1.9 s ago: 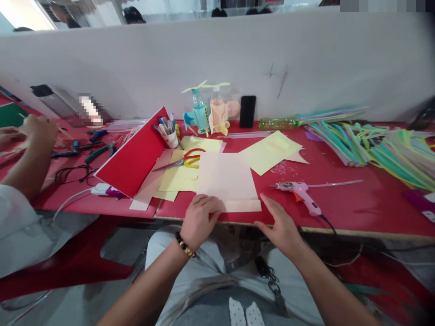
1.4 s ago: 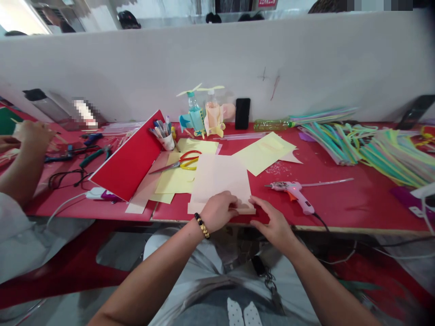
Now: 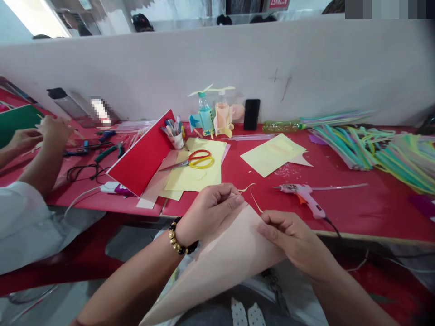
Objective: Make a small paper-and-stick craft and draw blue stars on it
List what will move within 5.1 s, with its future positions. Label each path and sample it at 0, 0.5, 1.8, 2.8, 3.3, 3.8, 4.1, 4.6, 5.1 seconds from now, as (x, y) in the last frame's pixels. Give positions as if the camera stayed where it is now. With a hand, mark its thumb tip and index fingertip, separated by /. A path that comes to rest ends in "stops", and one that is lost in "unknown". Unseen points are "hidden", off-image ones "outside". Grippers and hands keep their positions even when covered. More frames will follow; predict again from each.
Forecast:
large pale pink paper sheet: (224, 261) (228, 263) (228, 144) (224, 200) (211, 196) stops
red and yellow handled scissors: (188, 162) (188, 162) (188, 162) (188, 162) (188, 162) (188, 162) (192, 162) (289, 228) (292, 275)
left hand: (245, 196)/(237, 209) (242, 198)/(235, 209) (238, 149)/(235, 134) (232, 195)/(235, 181) (246, 221)/(249, 201) (245, 220)/(248, 211) (246, 221)/(251, 209) (244, 221)/(251, 204) (250, 209)/(252, 194)
right hand: (257, 226)/(264, 239) (257, 225)/(267, 241) (276, 181)/(294, 148) (262, 217)/(265, 193) (223, 168)/(216, 164) (199, 165)/(198, 159) (200, 163)/(201, 157) (279, 243)/(275, 244) (322, 295)/(279, 306)

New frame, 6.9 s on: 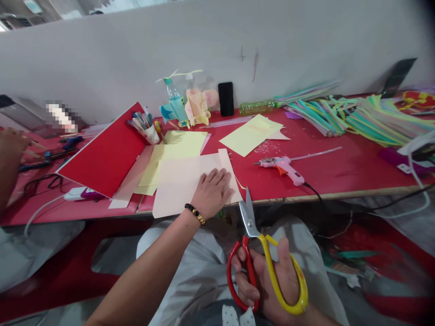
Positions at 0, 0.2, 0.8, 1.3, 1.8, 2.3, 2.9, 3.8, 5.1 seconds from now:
large pale pink paper sheet: (192, 183) (192, 183) (192, 183) (192, 183) (193, 190) (194, 198) (197, 196) hidden (192, 201)
red and yellow handled scissors: (254, 235) (254, 234) (253, 224) (251, 215) (249, 212) (253, 221) (255, 222) (255, 211) (255, 211)
right hand: (283, 240)/(247, 261) (280, 236)/(247, 256) (278, 227)/(246, 244) (273, 218)/(247, 236) (269, 214)/(243, 230) (272, 224)/(245, 242) (274, 226)/(245, 243) (275, 213)/(249, 227) (274, 216)/(246, 227)

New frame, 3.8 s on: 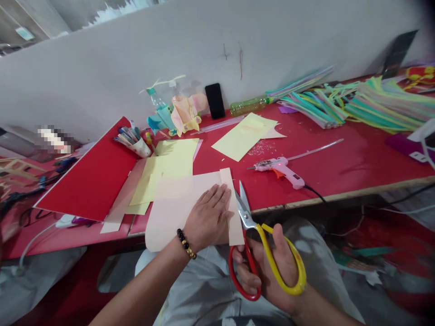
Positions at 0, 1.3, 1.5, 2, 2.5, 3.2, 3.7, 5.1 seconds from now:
large pale pink paper sheet: hidden (187, 216) (186, 215) (186, 215) (186, 215) (172, 223) (173, 225) (181, 216)
red and yellow handled scissors: (250, 226) (251, 227) (253, 227) (261, 214) (276, 220) (194, 163) (189, 163) (189, 163)
narrow pale pink paper strip: hidden (236, 228) (233, 226) (233, 226) (233, 226) (201, 215) (191, 210) (252, 209)
right hand: (274, 225)/(245, 247) (273, 229)/(241, 247) (274, 227)/(246, 249) (282, 216)/(252, 234) (276, 243)/(274, 222) (204, 175)/(207, 163) (196, 203)/(194, 187) (256, 192)/(252, 177)

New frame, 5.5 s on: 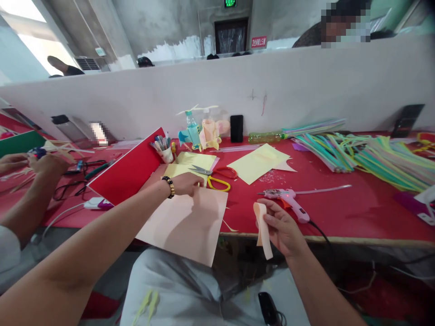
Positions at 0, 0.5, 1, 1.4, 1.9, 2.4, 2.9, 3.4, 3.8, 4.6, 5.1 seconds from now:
large pale pink paper sheet: (185, 222) (178, 181) stops
narrow pale pink paper strip: (262, 228) (261, 223) (258, 189) (246, 184) (243, 183) (238, 185) (241, 180) (245, 178) (250, 174) (246, 182) (247, 184)
left hand: (193, 193)/(199, 188) (186, 160)/(183, 152) (261, 185)/(259, 169) (249, 174)/(249, 172) (249, 174)/(248, 172) (249, 173)/(248, 185) (250, 177)/(243, 184) (250, 176)/(249, 182) stops
right hand: (264, 215)/(261, 201) (262, 211)/(261, 200) (264, 181)/(267, 170) (250, 188)/(257, 175) (249, 183)/(255, 171) (251, 173)/(252, 175) (251, 173)/(252, 172) (254, 173)/(253, 167) (259, 171)/(261, 166) (258, 176)/(254, 174) (260, 178)/(254, 176)

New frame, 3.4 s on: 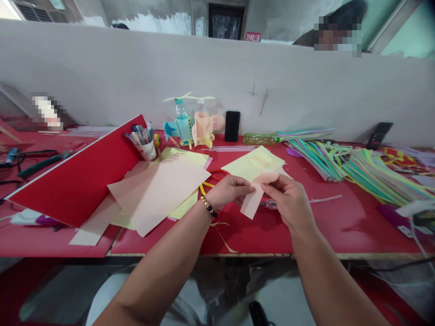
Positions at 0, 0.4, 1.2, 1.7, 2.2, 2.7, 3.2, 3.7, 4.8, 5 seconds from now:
narrow pale pink paper strip: (256, 194) (262, 189) (258, 200) (260, 203) (258, 197) (257, 193) (256, 195) (261, 190) (262, 186) (262, 186)
left hand: (258, 189)/(254, 194) (259, 189)/(255, 197) (254, 188)/(254, 190) (259, 188)/(256, 194) (256, 184)/(254, 189) (253, 180)/(252, 183) stops
right hand: (262, 184)/(260, 177) (267, 183)/(269, 177) (266, 189)/(262, 187) (269, 191)/(263, 189) (261, 189)/(259, 198) (257, 195)/(259, 203) (259, 198)/(261, 204) (269, 192)/(268, 192) (271, 188)/(275, 188) (273, 187)/(275, 189)

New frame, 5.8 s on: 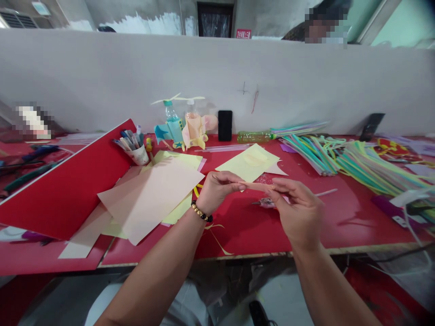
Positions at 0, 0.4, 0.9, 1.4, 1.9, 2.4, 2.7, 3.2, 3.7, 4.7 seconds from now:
left hand: (247, 187)/(246, 185) (250, 190)/(248, 185) (246, 187)/(243, 187) (246, 182)/(242, 187) (246, 182)/(239, 188) (247, 182)/(239, 189) (248, 184)/(241, 191) (248, 185)/(240, 191) (250, 187)/(242, 194) (248, 184)/(241, 190)
right hand: (270, 188)/(273, 181) (273, 193)/(271, 192) (268, 192)/(269, 190) (267, 189)/(268, 189) (265, 184)/(264, 186) (262, 183)/(263, 181) (262, 186)/(262, 189) (261, 188)/(259, 189) (265, 186)/(263, 188) (269, 180)/(268, 187)

